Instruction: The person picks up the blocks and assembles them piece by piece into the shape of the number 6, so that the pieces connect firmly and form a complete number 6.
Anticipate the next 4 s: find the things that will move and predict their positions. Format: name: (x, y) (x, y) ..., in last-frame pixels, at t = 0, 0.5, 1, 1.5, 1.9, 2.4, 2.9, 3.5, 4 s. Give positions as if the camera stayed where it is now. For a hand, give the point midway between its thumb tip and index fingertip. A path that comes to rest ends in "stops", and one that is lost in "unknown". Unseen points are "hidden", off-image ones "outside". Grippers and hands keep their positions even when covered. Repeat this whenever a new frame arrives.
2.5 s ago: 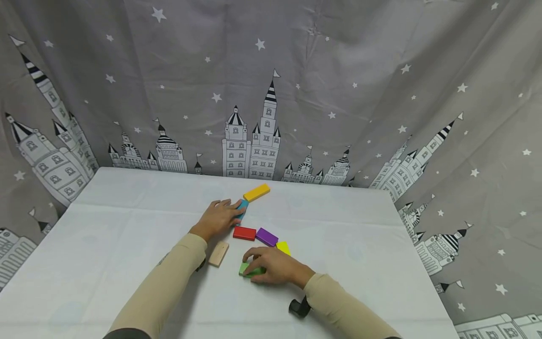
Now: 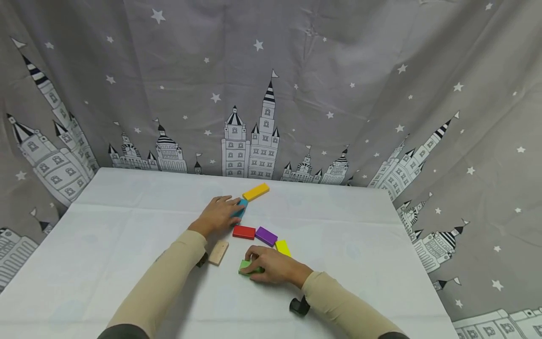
natural wood block: (218, 252) (218, 252) (219, 252) (218, 253) (219, 252) (218, 252) (219, 249) (221, 238) (222, 236)
left hand: (233, 213) (218, 221) (212, 246) (212, 252) (211, 253) (211, 252) (212, 249) (214, 238) (215, 236)

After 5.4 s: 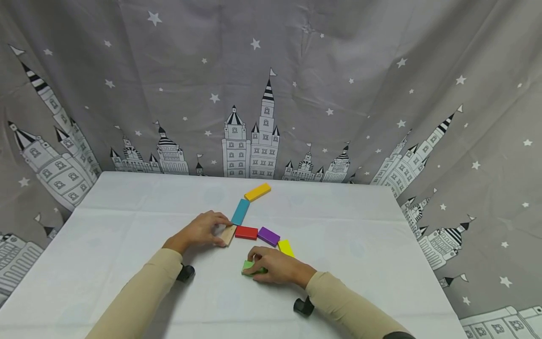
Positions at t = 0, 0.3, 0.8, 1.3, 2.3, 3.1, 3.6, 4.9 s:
green block: hidden (253, 269) (253, 268) (253, 268) (253, 268) (253, 268) (254, 271) (234, 270)
left hand: (219, 235) (220, 235) (220, 235) (223, 229) stops

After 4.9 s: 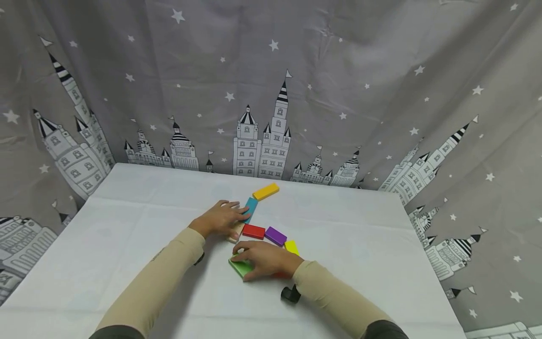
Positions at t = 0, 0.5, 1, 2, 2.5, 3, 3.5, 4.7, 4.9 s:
green block: (241, 267) (235, 263) (232, 260) (231, 256) stops
right hand: (227, 270) (221, 265) (217, 262) (217, 259) (216, 259) (217, 259) (241, 260) (271, 271) (265, 272)

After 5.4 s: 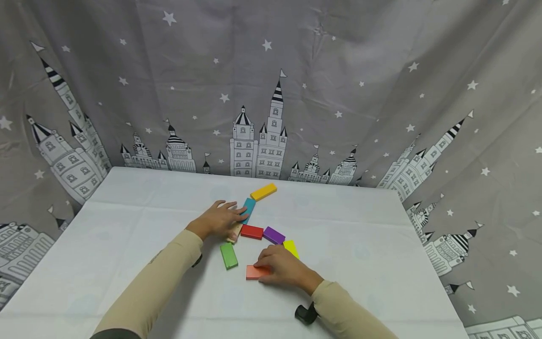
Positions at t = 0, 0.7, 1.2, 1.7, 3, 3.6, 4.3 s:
salmon pink block: (258, 272) (248, 273) (246, 273) (239, 266) stops
bright yellow block: (291, 250) (291, 250) (291, 250) (291, 250) (286, 247) (287, 250) (278, 255)
right hand: (246, 273) (235, 274) (233, 274) (229, 266) (275, 251) (274, 253) (264, 258)

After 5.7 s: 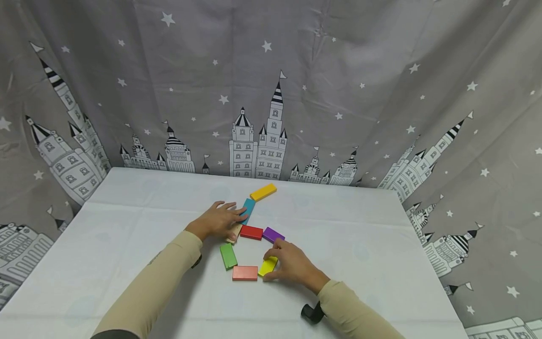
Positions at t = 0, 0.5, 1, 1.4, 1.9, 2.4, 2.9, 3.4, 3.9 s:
right hand: (253, 269) (253, 270) (265, 244) stops

